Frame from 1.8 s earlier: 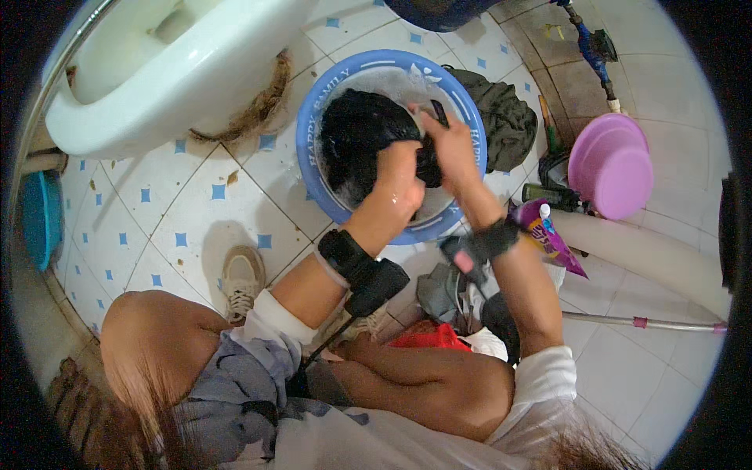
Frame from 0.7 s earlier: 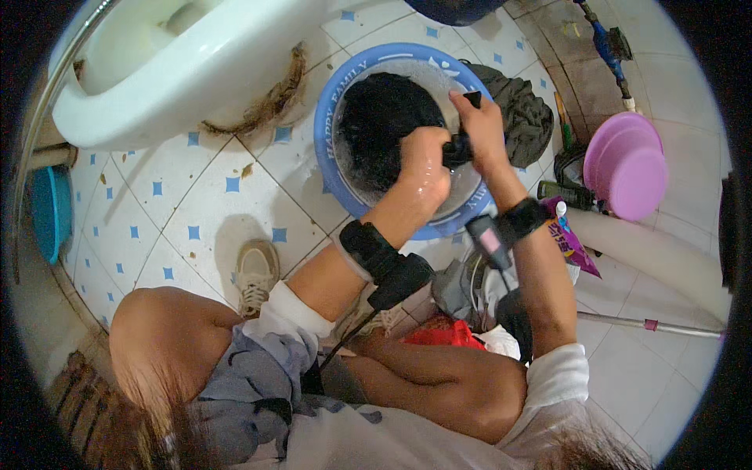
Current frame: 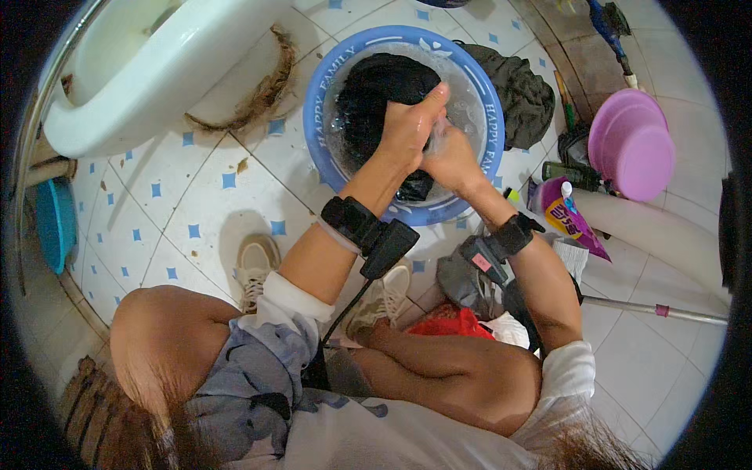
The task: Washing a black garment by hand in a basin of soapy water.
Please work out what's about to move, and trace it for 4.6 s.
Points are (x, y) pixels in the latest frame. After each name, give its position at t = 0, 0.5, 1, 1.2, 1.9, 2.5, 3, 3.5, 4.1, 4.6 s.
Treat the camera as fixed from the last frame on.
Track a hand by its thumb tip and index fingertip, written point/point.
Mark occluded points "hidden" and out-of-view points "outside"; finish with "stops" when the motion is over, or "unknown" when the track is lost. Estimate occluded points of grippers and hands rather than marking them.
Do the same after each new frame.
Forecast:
black garment: (382, 100) (412, 109) (393, 118) (401, 121) (426, 158) (400, 154) (412, 156) (434, 149) (410, 130) (434, 154)
left hand: (443, 88)/(443, 98) (424, 112)/(416, 86) (422, 136)/(419, 127) (422, 124)/(418, 120) (424, 116)/(424, 110) (390, 162)/(386, 107) (386, 113)/(384, 111) (429, 119)/(440, 119) (446, 150)/(433, 123) (422, 128)/(437, 132)
right hand: (412, 153)/(421, 131) (475, 136)/(468, 99) (453, 152)/(444, 139) (449, 141)/(447, 135) (459, 97)/(464, 92) (421, 138)/(414, 102) (438, 143)/(431, 129) (462, 142)/(445, 118) (455, 152)/(432, 122) (450, 145)/(449, 132)

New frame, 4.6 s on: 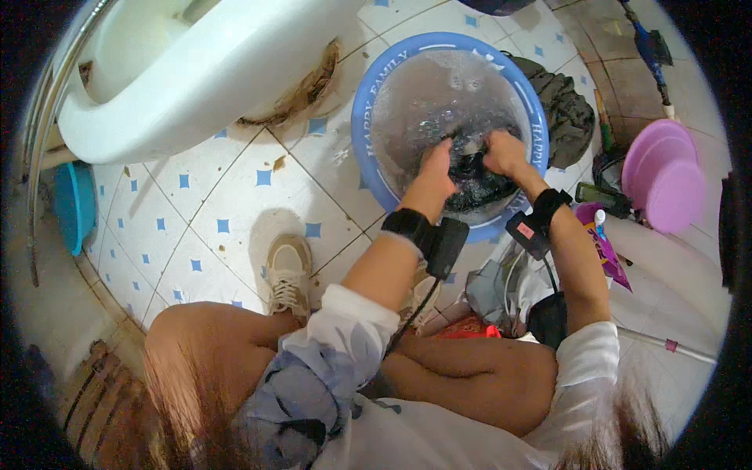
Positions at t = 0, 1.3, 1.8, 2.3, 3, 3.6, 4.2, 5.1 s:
black garment: (472, 167) (460, 152) (494, 144) (607, 119) (444, 143) (490, 147) (612, 147) (535, 170)
left hand: (463, 139)/(477, 145) (452, 173)/(447, 122) (458, 168)/(447, 115) (521, 160)/(502, 110) (441, 168)/(437, 130) (469, 154)/(479, 99) (533, 125)/(526, 97) (539, 192)/(535, 142)
right hand: (489, 158)/(487, 145) (478, 172)/(473, 127) (558, 131)/(552, 110) unknown

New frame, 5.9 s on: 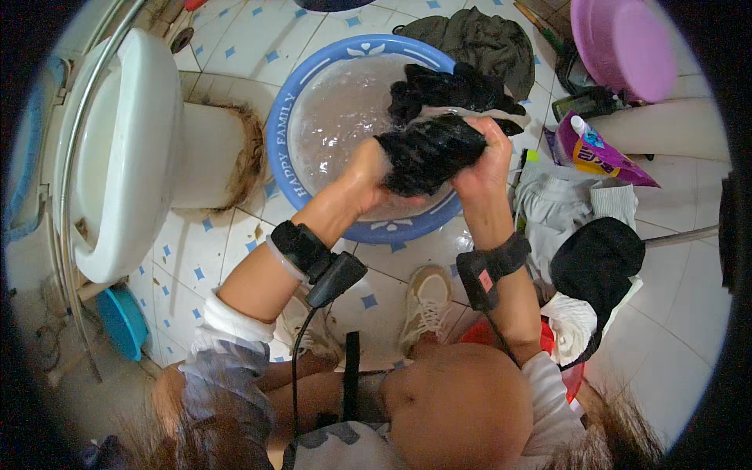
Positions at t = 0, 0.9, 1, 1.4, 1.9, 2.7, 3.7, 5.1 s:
black garment: (437, 132) (462, 128) (453, 132) (446, 138) (442, 134) (407, 140) (426, 137) (449, 153)
left hand: (399, 135)/(427, 145) (428, 155)/(470, 131) (425, 142)/(448, 108) (432, 173)/(431, 149) (427, 214)/(442, 181) (407, 102)/(428, 104) (429, 93)/(436, 102) (434, 138)/(428, 61)
right hand: (477, 124)/(468, 120) (495, 106)/(472, 98) (492, 110)/(475, 104) (482, 109)/(467, 104) (460, 111)/(439, 116) (434, 177)/(423, 193) (430, 172)/(443, 108) (471, 173)/(443, 113)

